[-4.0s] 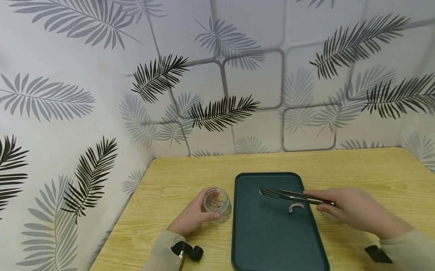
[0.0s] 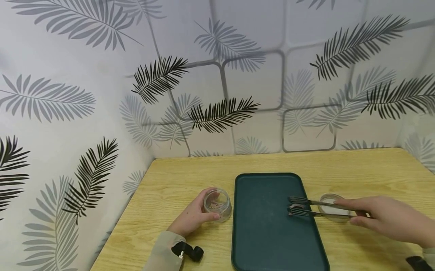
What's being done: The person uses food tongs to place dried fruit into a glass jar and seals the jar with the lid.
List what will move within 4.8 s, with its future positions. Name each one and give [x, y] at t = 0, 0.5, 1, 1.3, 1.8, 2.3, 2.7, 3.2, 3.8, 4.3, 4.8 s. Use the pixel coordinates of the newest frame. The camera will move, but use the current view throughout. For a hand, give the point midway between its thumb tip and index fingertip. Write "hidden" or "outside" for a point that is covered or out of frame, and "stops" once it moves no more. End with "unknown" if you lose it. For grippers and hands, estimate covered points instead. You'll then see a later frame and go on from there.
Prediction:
metal food tongs: [331, 209] [331, 207] [323, 204] [316, 209] [291, 203] [272, 197] [260, 197] [256, 201] [273, 198] [303, 191] [347, 185]
right hand: [332, 206] [331, 206] [322, 202] [314, 204] [293, 199] [273, 194] [262, 192] [257, 195] [271, 194] [300, 188] [339, 182]

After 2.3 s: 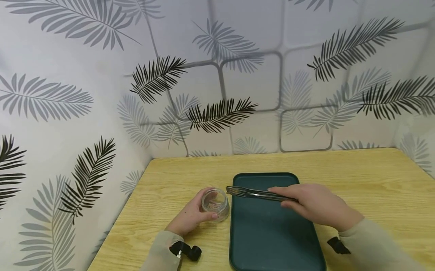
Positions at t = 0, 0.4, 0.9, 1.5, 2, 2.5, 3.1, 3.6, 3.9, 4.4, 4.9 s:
metal food tongs: [269, 196] [257, 195] [254, 200] [271, 197] [301, 191] [345, 185] [362, 190] [363, 197] [363, 198] [361, 195] [361, 195]
right hand: [271, 193] [259, 191] [254, 195] [269, 194] [297, 188] [336, 182] [355, 186] [356, 196] [353, 194] [335, 192] [325, 201]

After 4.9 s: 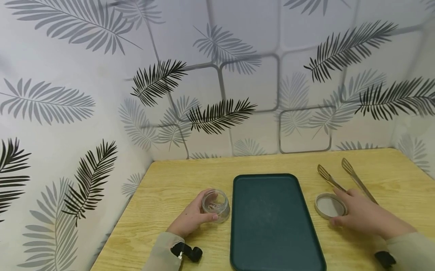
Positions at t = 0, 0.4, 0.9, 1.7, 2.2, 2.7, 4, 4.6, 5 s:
white round jar lid: [330, 206] [324, 205] [321, 199] [314, 197] [300, 190] [253, 194] [225, 202] stops
right hand: [323, 199] [316, 200] [313, 195] [303, 189] [289, 182] [246, 188] [220, 199] stops

